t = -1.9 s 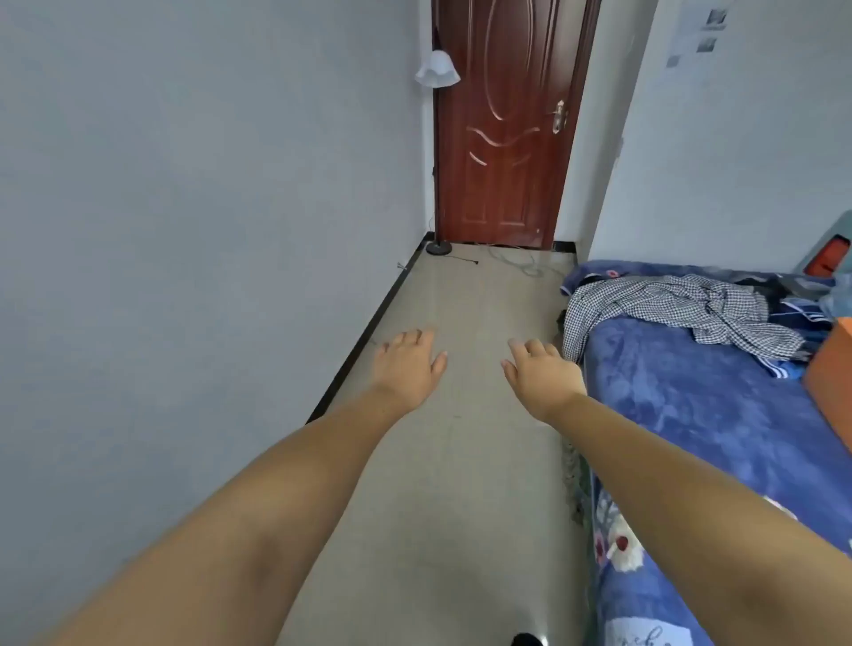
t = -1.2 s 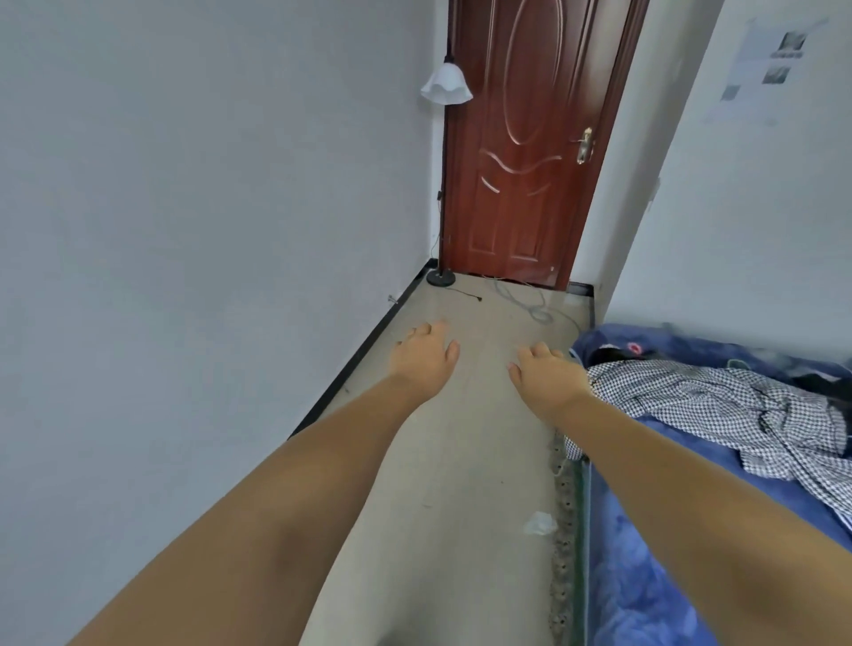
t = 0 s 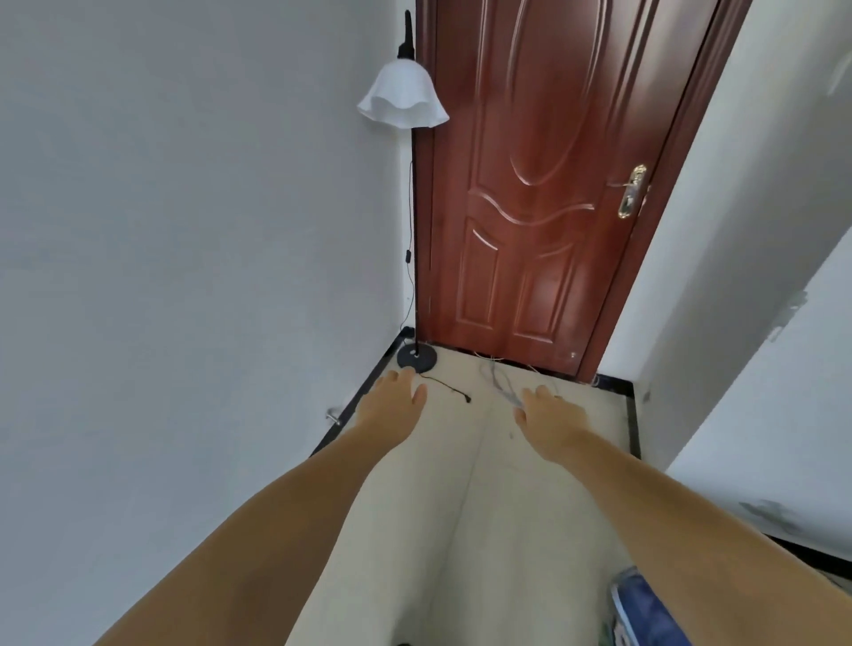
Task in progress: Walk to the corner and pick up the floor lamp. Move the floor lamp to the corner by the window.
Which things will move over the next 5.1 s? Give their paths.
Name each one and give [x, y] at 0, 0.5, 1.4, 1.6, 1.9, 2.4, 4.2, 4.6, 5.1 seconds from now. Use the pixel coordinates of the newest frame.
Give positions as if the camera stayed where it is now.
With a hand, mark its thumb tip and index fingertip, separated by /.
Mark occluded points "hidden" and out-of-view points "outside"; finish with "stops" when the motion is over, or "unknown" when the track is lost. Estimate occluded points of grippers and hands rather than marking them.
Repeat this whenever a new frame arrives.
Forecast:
black floor lamp with white shade: [414, 233] [414, 233] [414, 233] [414, 233] [408, 241] [410, 237] [392, 196] [367, 240] [197, 382]
black power cord with inline switch: [409, 309] [409, 309] [409, 309] [409, 309] [402, 306] [405, 314] [391, 278] [352, 334] [204, 518]
left hand: [421, 384]/[409, 371] [434, 245]/[429, 245] [426, 247]/[409, 251] [424, 256]/[405, 258] [418, 259]/[416, 264] [415, 254]/[415, 255] [408, 205]/[412, 205] [374, 243]/[378, 247] [220, 382]/[227, 390]
right hand: [517, 404]/[527, 398] [485, 265]/[492, 264] [454, 256]/[456, 260] [443, 278]/[444, 283] [417, 286]/[420, 289] [457, 325]/[457, 332] [414, 258]/[418, 256] [393, 305]/[402, 306] [285, 479]/[296, 479]

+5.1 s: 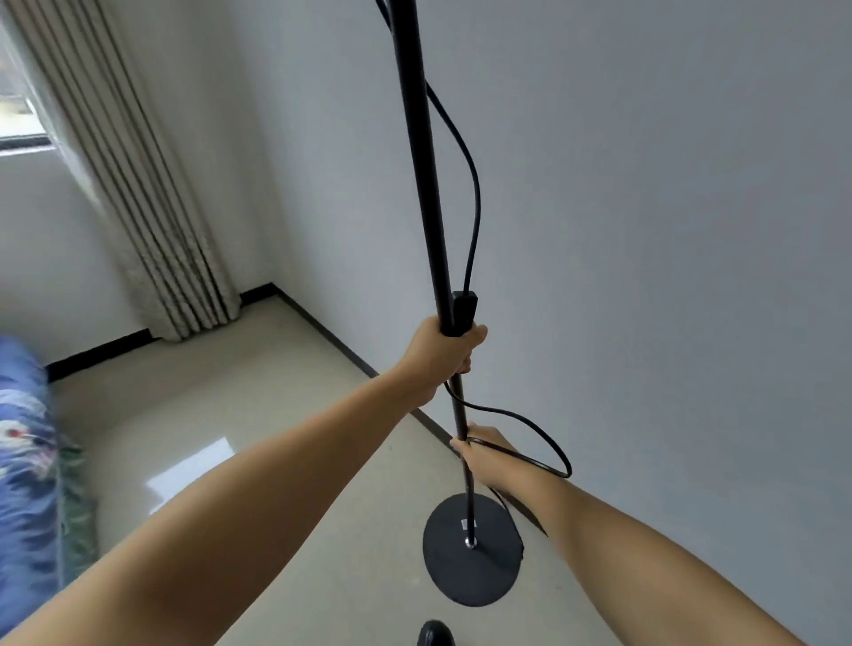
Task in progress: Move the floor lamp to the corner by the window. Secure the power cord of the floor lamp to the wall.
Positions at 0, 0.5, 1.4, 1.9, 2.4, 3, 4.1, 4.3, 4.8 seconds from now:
black floor lamp with white shade: [443, 300] [246, 184] [170, 135] [186, 141] [222, 193] [231, 210] [234, 217] stops
black power cord with inline switch: [466, 404] [290, 278] [205, 199] [207, 193] [232, 229] [254, 242] [280, 241] [286, 239] [288, 243]
left hand: [480, 334]/[466, 336] [286, 224]/[278, 229] [202, 168]/[197, 170] [213, 172]/[205, 175] [236, 207]/[231, 208] [247, 219]/[247, 219] [267, 232]/[268, 236] [274, 232]/[275, 236] [280, 235]/[276, 243]
right hand: [452, 436]/[455, 449] [291, 313]/[298, 316] [212, 223]/[213, 222] [214, 211]/[209, 209] [215, 270]/[213, 272] [248, 244]/[251, 247] [280, 242]/[276, 246] [283, 239]/[282, 242] [285, 240]/[283, 247]

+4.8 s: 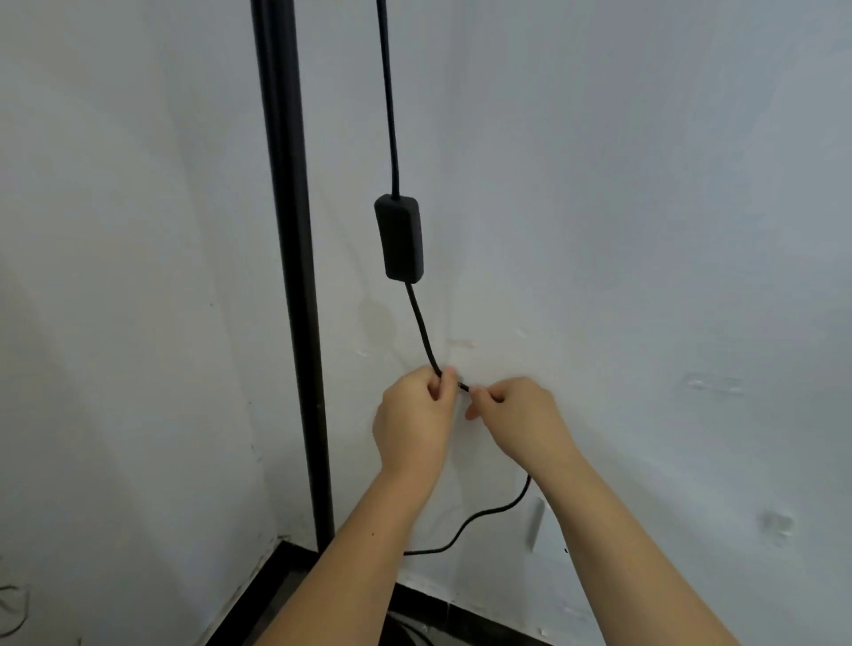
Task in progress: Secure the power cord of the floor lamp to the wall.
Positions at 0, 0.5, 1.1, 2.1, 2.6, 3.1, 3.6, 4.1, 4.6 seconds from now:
black power cord with inline switch: [461, 385] [467, 387] [481, 395] [584, 380] [595, 376] [599, 376] [602, 367] [605, 364] [604, 360]
left hand: [448, 363]/[439, 406] [425, 367]/[439, 397] [442, 375]/[473, 398] [450, 373]/[471, 395] [447, 371]/[467, 396] [450, 371]/[470, 393] [457, 373]/[473, 398] stops
right hand: [476, 380]/[468, 416] [504, 407]/[492, 425] [526, 423]/[513, 441] [784, 433]/[763, 452] [790, 562]/[761, 561] [755, 549]/[724, 553] [598, 598]/[588, 609] [584, 607]/[579, 615] [603, 628]/[599, 634]

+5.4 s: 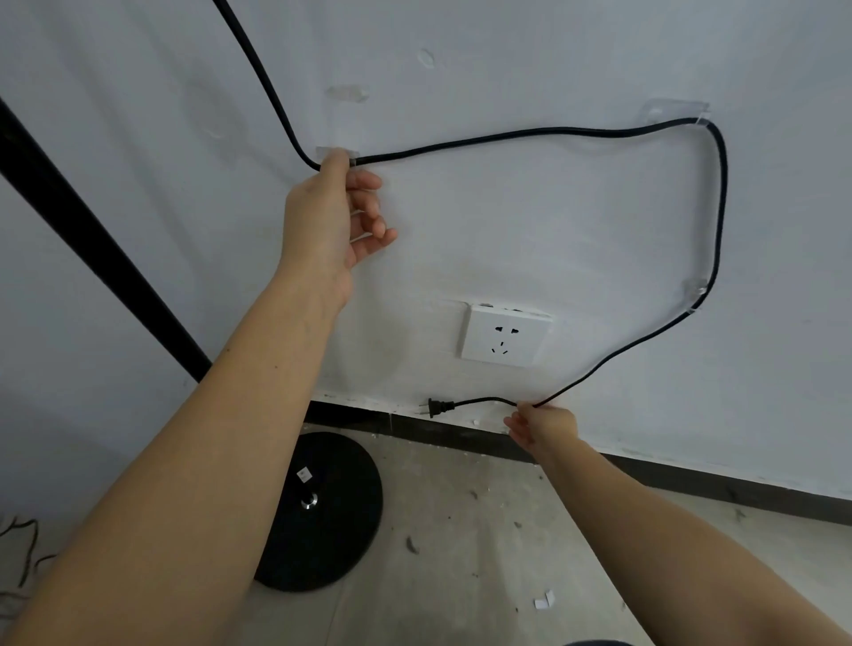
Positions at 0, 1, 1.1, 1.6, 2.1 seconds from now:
black power cord with inline switch: [546, 131] [537, 147] [535, 147] [534, 141] [530, 142]
left hand: [351, 161]/[379, 182] [349, 133]/[375, 177] [349, 138]/[376, 177] [335, 152]/[362, 190] [349, 144]/[364, 185]
right hand: [519, 407]/[518, 412] [522, 401]/[526, 409] [533, 403]/[535, 413] [556, 405]/[551, 408] [553, 393]/[548, 396]

